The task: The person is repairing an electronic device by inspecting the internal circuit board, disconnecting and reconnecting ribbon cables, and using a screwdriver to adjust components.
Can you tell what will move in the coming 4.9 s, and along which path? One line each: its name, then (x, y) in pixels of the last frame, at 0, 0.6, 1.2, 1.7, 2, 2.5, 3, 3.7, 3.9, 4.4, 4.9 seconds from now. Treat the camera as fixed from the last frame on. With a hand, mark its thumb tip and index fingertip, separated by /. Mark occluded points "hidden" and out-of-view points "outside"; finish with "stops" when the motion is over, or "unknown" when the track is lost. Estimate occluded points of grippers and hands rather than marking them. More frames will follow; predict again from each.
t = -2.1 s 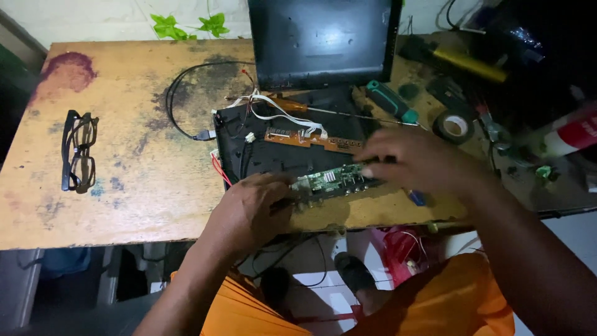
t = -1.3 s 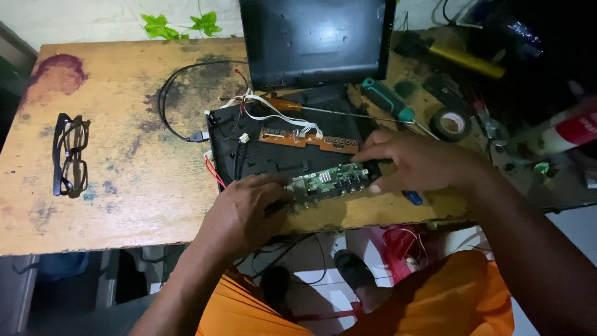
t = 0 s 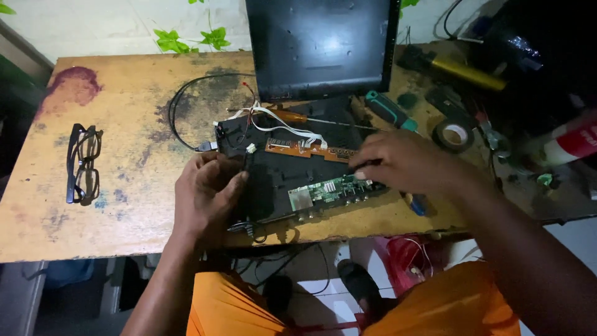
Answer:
orange-handled screwdriver: (311, 119) (311, 119) (311, 119) (311, 119) (311, 119) (311, 119) (311, 114) (328, 74) (317, 85) (291, 104) (285, 118)
green circuit board: (331, 192) (326, 193) (319, 195) stops
left hand: (248, 177)/(239, 166) (255, 187)/(252, 177) (246, 185)/(248, 176) (245, 183)/(248, 175) (255, 182)/(252, 177) (265, 189)/(267, 180) (271, 191)/(268, 182) (267, 187)/(268, 180) (266, 186)/(267, 181) (268, 189)/(268, 177) (281, 190)/(268, 189)
right hand: (361, 176)/(353, 167) (345, 182)/(332, 176) (276, 193)/(274, 183) (279, 185)/(275, 181) (400, 131)/(399, 124) (411, 137)/(420, 118) (372, 128)/(373, 114) (278, 165)/(278, 158) (273, 165)/(273, 161) (265, 169)/(260, 169) (250, 160)/(248, 108)

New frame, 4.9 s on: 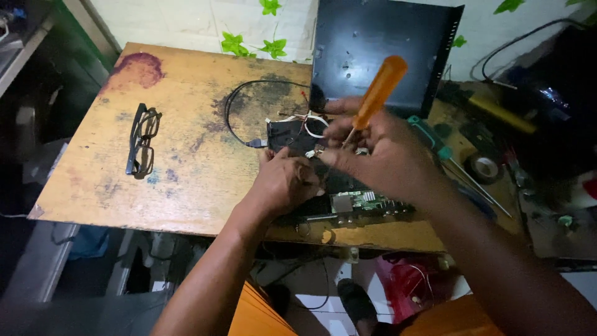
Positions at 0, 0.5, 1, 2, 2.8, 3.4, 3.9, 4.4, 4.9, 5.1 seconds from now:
orange-handled screwdriver: (359, 124) (497, 23) (406, 128) (415, 140) stops
green and black screwdriver: (432, 140) (432, 140) (436, 125) (449, 84) (359, 114) (355, 124) (363, 124) (341, 115) (369, 96) (372, 98)
left hand: (322, 193)/(309, 191) (319, 189)/(320, 192) (319, 195)/(322, 188) (313, 193)/(319, 188) (314, 192)/(313, 192) (314, 193)/(316, 191) stops
right hand: (325, 156)/(328, 110) (475, 26)/outside (392, 134)/(401, 124) (443, 123)/(460, 102) (332, 150)/(344, 120) (329, 159)/(337, 123) (339, 158)/(335, 121) (310, 155)/(332, 127) (323, 130)/(331, 123) (332, 142)/(339, 123)

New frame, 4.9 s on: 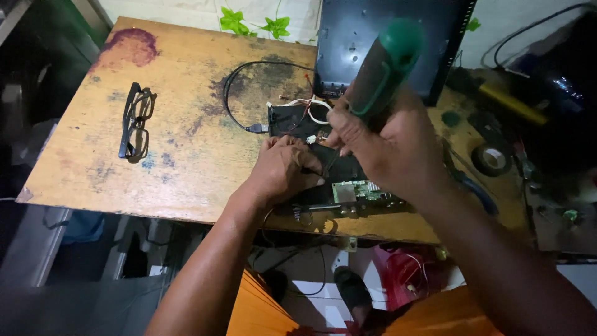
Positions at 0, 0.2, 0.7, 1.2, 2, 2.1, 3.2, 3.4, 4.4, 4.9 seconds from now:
green and black screwdriver: (382, 77) (385, 80) (380, 82) (384, 80) (353, 86) (349, 93) (359, 66) (356, 73) (397, 49) (328, 82)
left hand: (319, 183)/(317, 179) (319, 184)/(319, 178) (317, 187)/(319, 177) (320, 184)/(314, 180) (319, 184)/(316, 172) (320, 183)/(316, 171) (317, 183)/(318, 172) (319, 175)/(312, 163) (321, 179)/(320, 168) (313, 160)/(312, 154)
right hand: (331, 113)/(339, 107) (340, 128)/(347, 107) (332, 121)/(344, 112) (350, 125)/(348, 89) (325, 137)/(329, 134) (322, 133)/(323, 132) (334, 141)/(330, 129) (328, 144)/(327, 133) (348, 128)/(341, 110) (353, 154)/(348, 150)

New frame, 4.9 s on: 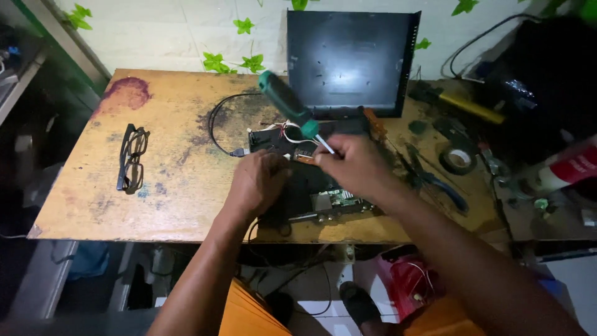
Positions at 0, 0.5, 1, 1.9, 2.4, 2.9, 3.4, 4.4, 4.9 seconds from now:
green and black screwdriver: (291, 106) (289, 113) (332, 132) (479, 159) (482, 164) (481, 160) (386, 137) (242, 137) (263, 77)
left hand: (290, 175)/(289, 170) (308, 179)/(307, 166) (295, 190)/(283, 184) (238, 191)/(232, 190) (241, 189)/(237, 188) (266, 169)/(246, 172) (273, 177)/(251, 171) (271, 180)/(248, 170) (272, 186)/(279, 175)
right hand: (320, 165)/(317, 162) (307, 167)/(312, 168) (370, 180)/(365, 184) (510, 201)/(514, 212) (511, 203)/(519, 200) (510, 198)/(519, 218) (409, 171)/(416, 185) (288, 162)/(287, 162) (266, 144)/(265, 147)

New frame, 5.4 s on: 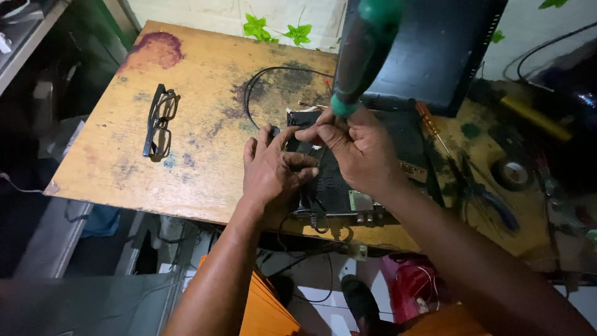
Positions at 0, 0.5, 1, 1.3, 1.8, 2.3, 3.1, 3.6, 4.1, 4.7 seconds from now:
green and black screwdriver: (362, 58) (352, 68) (346, 81) (332, 93) (327, 87) (331, 80) (343, 62) (352, 63) (350, 50) (362, 57)
left hand: (320, 170)/(317, 161) (318, 173)/(318, 164) (313, 181)/(318, 155) (310, 178)/(317, 156) (312, 172)/(316, 157) (320, 173)/(319, 162) (320, 165)/(319, 165) (317, 172)/(318, 165) stops
right hand: (318, 123)/(316, 121) (312, 130)/(311, 129) (319, 135)/(320, 133) (314, 139)/(312, 132) (314, 141)/(310, 125) (318, 137)/(309, 126) (308, 94)/(326, 100) (323, 100)/(332, 78) (319, 120)/(320, 115) (326, 121)/(322, 115)

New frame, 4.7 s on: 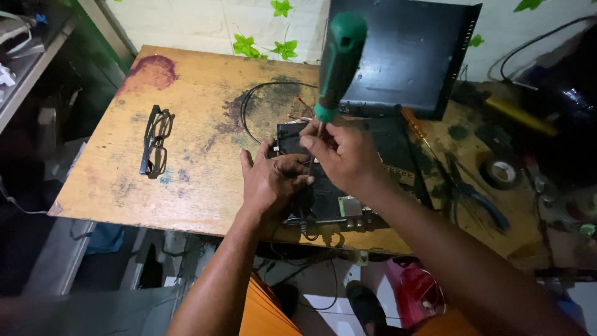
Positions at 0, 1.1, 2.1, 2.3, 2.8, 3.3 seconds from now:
green and black screwdriver: (338, 72) (321, 66) (323, 53) (335, 47) (333, 37) (342, 109)
left hand: (309, 181)/(309, 173) (309, 182)/(307, 170) (313, 177)/(309, 173) (316, 177)/(307, 174) (284, 156)/(279, 148) (363, 194)/(351, 180)
right hand: (308, 133)/(305, 128) (306, 133)/(303, 117) (311, 135)/(303, 123) (316, 131)/(307, 118) (344, 127)/(333, 121) (353, 185)/(357, 180)

